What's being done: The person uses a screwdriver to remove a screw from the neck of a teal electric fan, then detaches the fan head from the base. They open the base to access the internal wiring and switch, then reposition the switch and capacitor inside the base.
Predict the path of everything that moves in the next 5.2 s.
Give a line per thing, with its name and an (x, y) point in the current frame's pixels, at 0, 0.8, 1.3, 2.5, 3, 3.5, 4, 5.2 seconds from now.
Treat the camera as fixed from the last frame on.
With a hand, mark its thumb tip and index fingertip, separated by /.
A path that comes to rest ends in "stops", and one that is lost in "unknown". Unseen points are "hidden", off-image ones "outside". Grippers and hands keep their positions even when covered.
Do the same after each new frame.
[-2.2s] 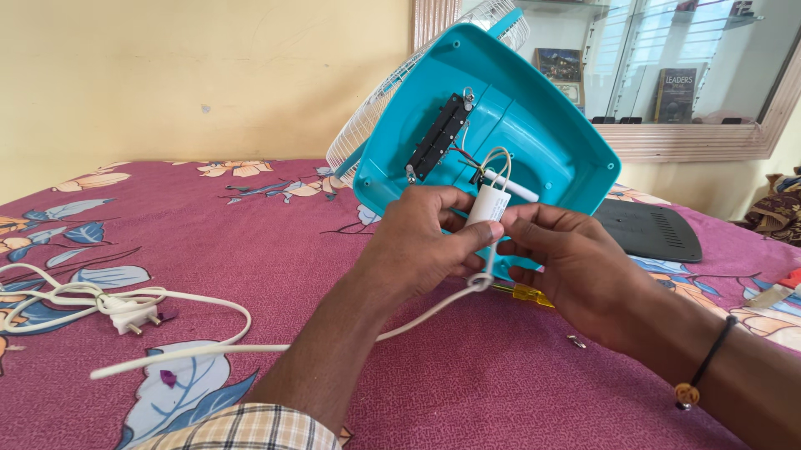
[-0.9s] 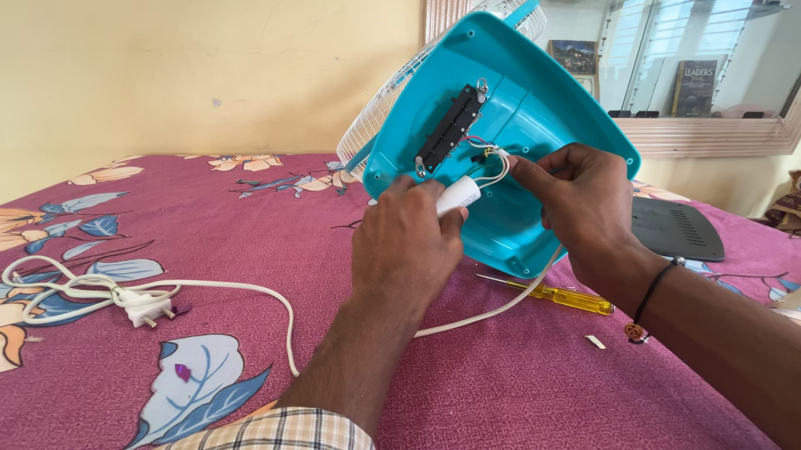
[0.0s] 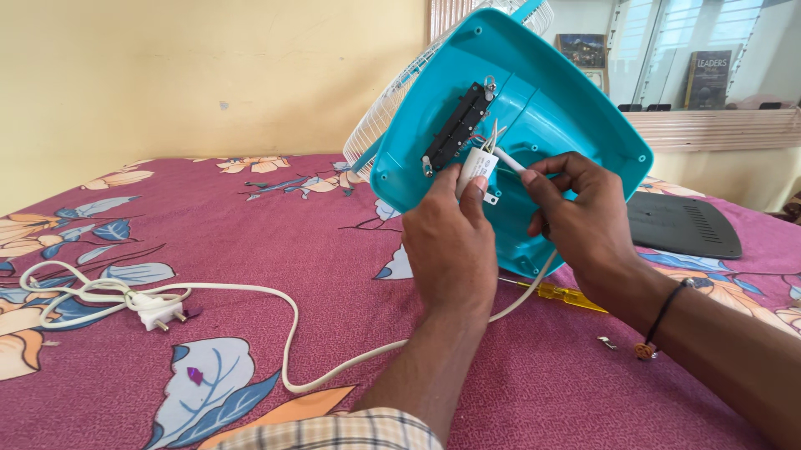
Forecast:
small metal screw: hidden hidden hidden hidden (538, 197) (498, 198) hidden hidden
left hand: (479, 176)/(468, 175) (491, 174)/(468, 164) (497, 178)/(473, 163) stops
right hand: (525, 175)/(527, 178) (530, 189)/(539, 180) (591, 210)/(589, 205) (644, 239)/(651, 245) (542, 201)/(545, 203) (502, 207)/(508, 199) (502, 202)/(507, 203) (502, 211)/(524, 185)

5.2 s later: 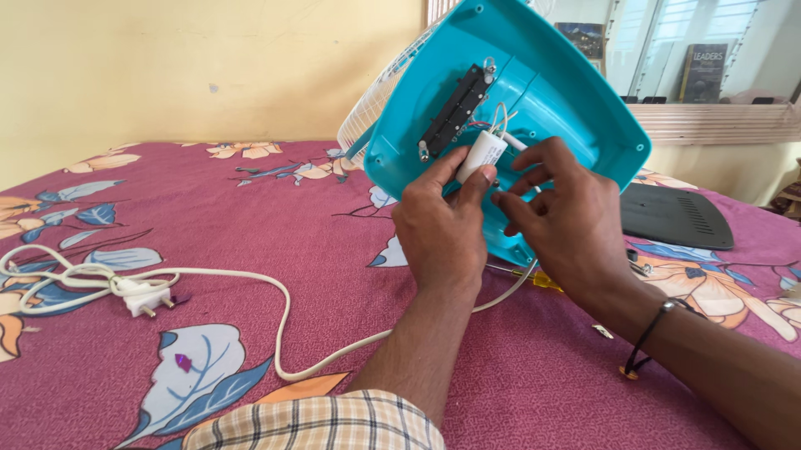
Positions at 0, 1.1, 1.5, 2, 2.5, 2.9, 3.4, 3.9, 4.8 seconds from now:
yellow-handled screwdriver: (544, 280) (544, 280) (544, 280) (544, 280) (544, 280) (544, 280) (544, 280) (566, 290) (667, 241)
left hand: (493, 168)/(469, 151) (489, 177)/(469, 156) (493, 180)/(475, 153) (500, 188)/(478, 160) (495, 182)/(473, 157) stops
right hand: (499, 198)/(521, 171) (497, 191)/(503, 185) (494, 190)/(506, 186) (502, 188)/(510, 193) (496, 193)/(510, 186) (494, 186)/(512, 187) (561, 201)/(575, 214) (571, 296)/(571, 273) (665, 251)/(664, 242)

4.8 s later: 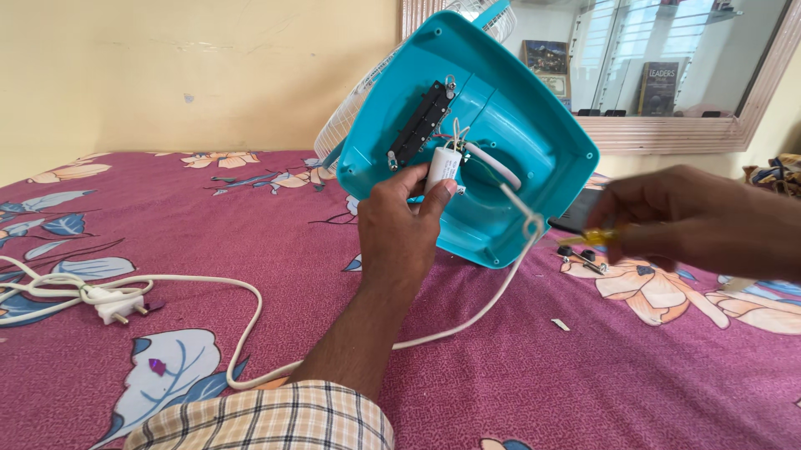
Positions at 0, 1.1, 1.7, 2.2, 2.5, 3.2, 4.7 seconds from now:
yellow-handled screwdriver: (598, 236) (533, 182) (519, 213) (521, 223) (514, 225) (477, 221) (471, 216)
left hand: (454, 184)/(437, 169) (451, 182)/(436, 175) (455, 185)/(435, 173) (460, 186)/(437, 173) (457, 189)/(434, 172) (448, 190)/(420, 174) (454, 190)/(434, 180)
right hand: (605, 247)/(606, 239) (521, 188)/(523, 164) (513, 219)/(510, 209) (517, 233)/(511, 217) (506, 227)/(510, 209) (485, 229)/(469, 224) (475, 221)/(449, 228)

